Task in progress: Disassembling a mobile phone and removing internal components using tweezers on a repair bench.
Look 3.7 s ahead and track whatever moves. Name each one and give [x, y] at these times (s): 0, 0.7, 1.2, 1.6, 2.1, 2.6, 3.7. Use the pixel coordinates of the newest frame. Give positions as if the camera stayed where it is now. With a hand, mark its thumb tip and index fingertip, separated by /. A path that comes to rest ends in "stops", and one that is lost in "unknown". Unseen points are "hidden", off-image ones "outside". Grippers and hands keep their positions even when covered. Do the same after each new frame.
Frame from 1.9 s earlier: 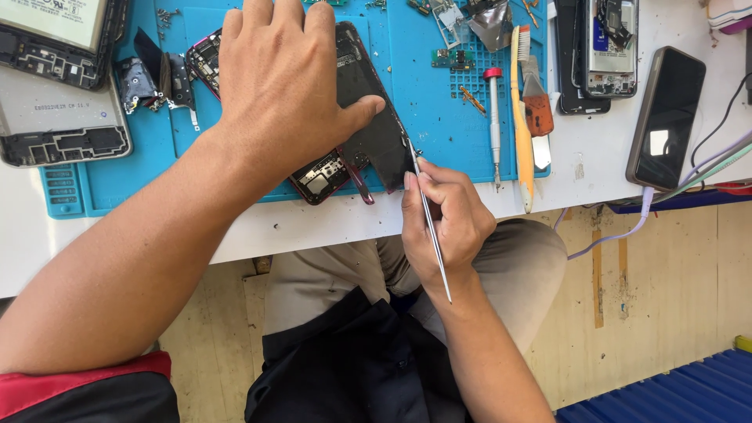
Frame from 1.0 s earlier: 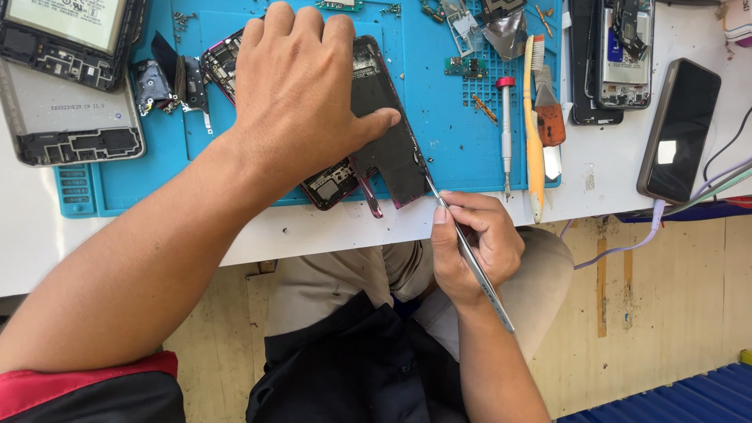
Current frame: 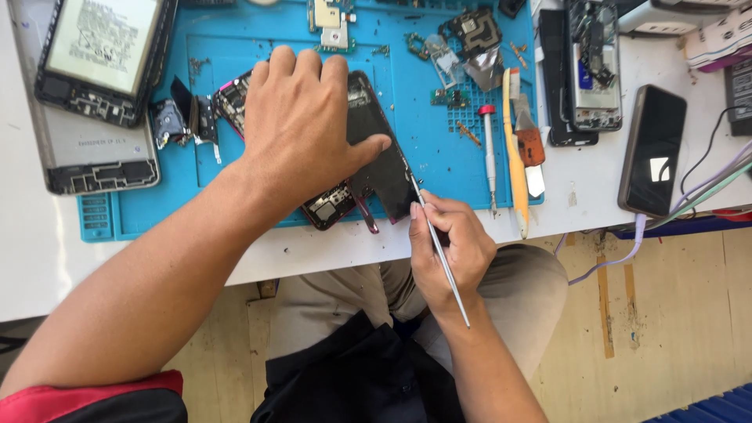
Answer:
left hand: [387, 143]/[331, 83] [388, 143]/[333, 86] [388, 140]/[341, 72] [389, 139]/[345, 68] [384, 138]/[345, 69] [384, 137]/[349, 69] [382, 135]/[345, 75]
right hand: [416, 206]/[426, 217] [412, 206]/[427, 213] [418, 204]/[430, 212] [428, 201]/[440, 212] [430, 201]/[442, 213] [429, 200]/[441, 212] [424, 203]/[437, 212]

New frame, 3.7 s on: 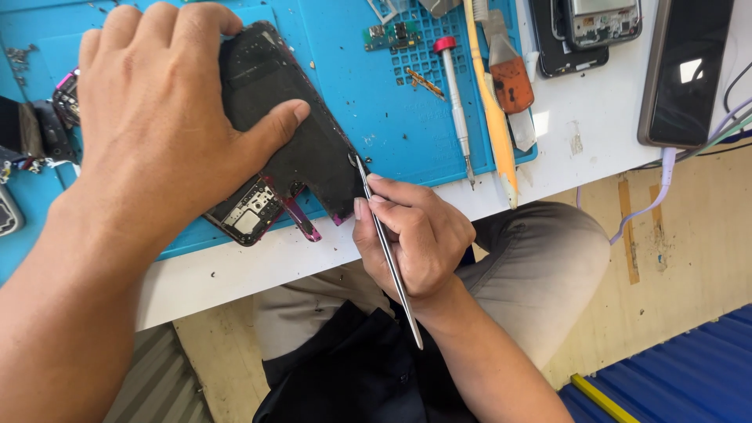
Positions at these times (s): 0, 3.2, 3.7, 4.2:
black phone back cover with magenta edges: [287, 125] hidden hidden [300, 138]
slim silver metal scalpel tool: [389, 251] [411, 266] [406, 258] [426, 261]
right hand: [359, 201]/[378, 209] [372, 216]/[387, 230] [365, 208]/[382, 212] [395, 217]/[408, 220]

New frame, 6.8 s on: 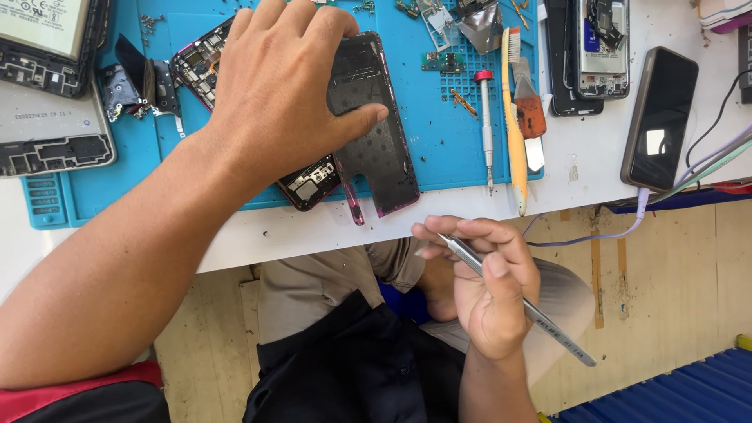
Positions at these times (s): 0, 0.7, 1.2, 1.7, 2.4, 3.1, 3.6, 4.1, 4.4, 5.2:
black phone back cover with magenta edges: [369, 125] [380, 134] [383, 159] [386, 165] [381, 186] [379, 165] [374, 156] [374, 149] [376, 158] [379, 182]
slim silver metal scalpel tool: [515, 298] [541, 287] [468, 248] [436, 249] [425, 265] [495, 258] [532, 261] [466, 287] [474, 258] [397, 244]
left hand: [383, 113]/[349, 31] [373, 63]/[375, 27] [390, 87]/[394, 60] [390, 97]/[393, 76] [400, 127]/[400, 108] [394, 97]/[395, 65] [387, 88]/[390, 53] [381, 77]/[385, 44] [384, 83]/[389, 55] [404, 119]/[405, 101]
right hand: [492, 257]/[463, 232] [482, 250]/[470, 228] [405, 228]/[415, 221] [429, 217]/[429, 228] [402, 250]/[413, 273] [446, 248]/[440, 268] [493, 238]/[475, 249] [414, 276]/[430, 291] [408, 253]/[426, 222] [407, 257]/[414, 259]

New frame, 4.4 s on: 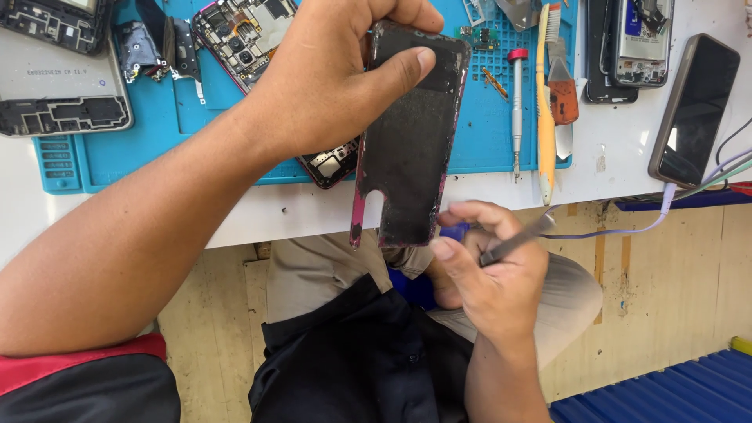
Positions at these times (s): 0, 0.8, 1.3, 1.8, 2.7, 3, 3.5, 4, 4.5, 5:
black phone back cover with magenta edges: [410, 136] [409, 164] [410, 165] [412, 166] [416, 159] [423, 155] [425, 159] [412, 153] [409, 149] [416, 118]
slim silver metal scalpel tool: [505, 247] [420, 229] [417, 230] [421, 230] [459, 231] [472, 229] [474, 232] [551, 236] [526, 240] [561, 257]
left hand: [426, 55]/[434, 24] [445, 96]/[447, 76] [439, 95]/[446, 80] [438, 93]/[438, 80] [433, 89]/[432, 72] [443, 83]/[439, 65] [430, 177]/[449, 171] [417, 160]/[462, 151] [416, 154]/[460, 148] [429, 129]/[415, 126]
right hand: [437, 239]/[454, 208] [429, 244]/[437, 246] [431, 244]/[436, 240] [432, 239]/[435, 230] [441, 216]/[444, 229] [457, 211]/[466, 237] [460, 213]/[472, 237] [521, 215]/[507, 242] [475, 236]/[477, 227] [581, 239]/[518, 244]

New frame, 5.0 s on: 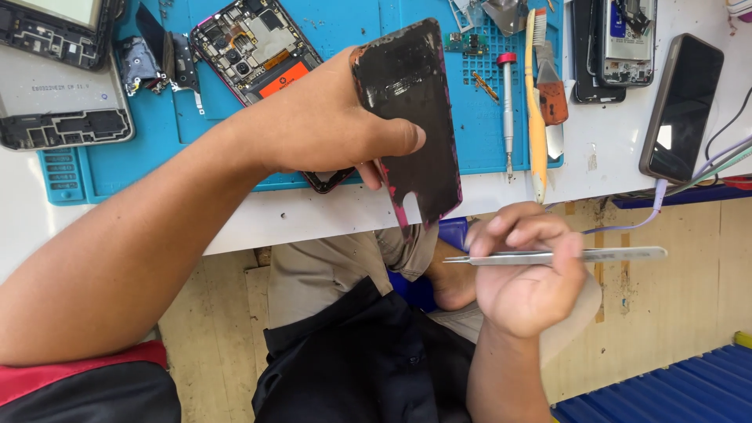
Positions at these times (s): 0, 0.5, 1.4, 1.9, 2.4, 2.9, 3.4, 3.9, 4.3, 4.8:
black phone back cover with magenta edges: [410, 126] [414, 108] [393, 106] stops
slim silver metal scalpel tool: [555, 256] [556, 230] [499, 236] [479, 224] [491, 231] [493, 230] [489, 229] [493, 229] [484, 223] [475, 218]
left hand: [423, 136]/[410, 134] [434, 85]/[398, 40] [395, 87]/outside [392, 92]/[376, 12] [391, 89]/[373, 5] [391, 90]/[370, 6] [390, 91]/[368, 6] [391, 92]/[367, 3] [392, 92]/[367, 2] [390, 91]/[368, 9]
right hand: [573, 239]/[513, 245] [554, 233]/[545, 211] [469, 205]/[480, 213] [454, 191]/[466, 202] [464, 199]/[474, 209] [471, 204]/[482, 214] [463, 197]/[475, 208] [474, 203]/[483, 208] [461, 194]/[473, 202] [451, 186]/[463, 194]

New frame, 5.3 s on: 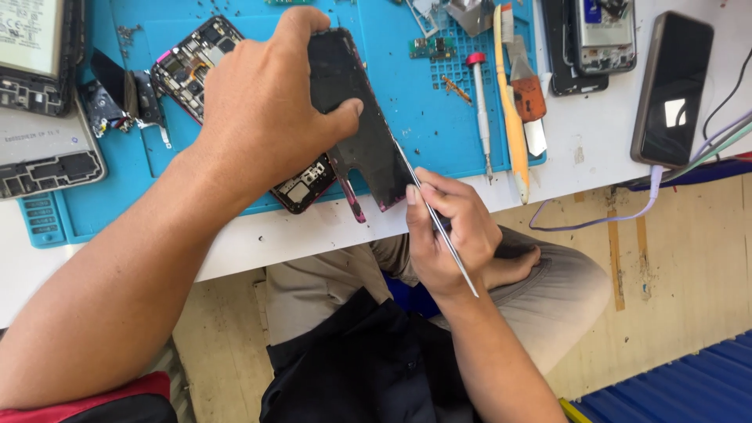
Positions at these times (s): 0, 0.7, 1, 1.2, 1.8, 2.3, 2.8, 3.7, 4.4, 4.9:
black phone back cover with magenta edges: [355, 121] [357, 120] [356, 122] [356, 121] [356, 122] [355, 122] [355, 123] [356, 122] [367, 114] [339, 97]
slim silver metal scalpel tool: [437, 220] [442, 225] [438, 224] [447, 231] [450, 226] [448, 230] [452, 230] [448, 229] [516, 247] [539, 275]
left hand: [357, 102]/[317, 22] [355, 101]/[321, 24] [357, 104]/[319, 22] [359, 103]/[321, 18] [357, 106]/[321, 21] [357, 103]/[318, 20] [358, 107]/[318, 24] [358, 106]/[321, 23] [370, 94]/[353, 4] [291, 13]/outside
right hand: [413, 192]/[425, 194] [418, 193]/[430, 201] [416, 193]/[428, 196] [425, 201]/[436, 205] [425, 188]/[435, 198] [425, 198]/[436, 206] [430, 199]/[442, 205] [426, 194]/[436, 200] [492, 221]/[491, 203] [482, 254]/[451, 232]

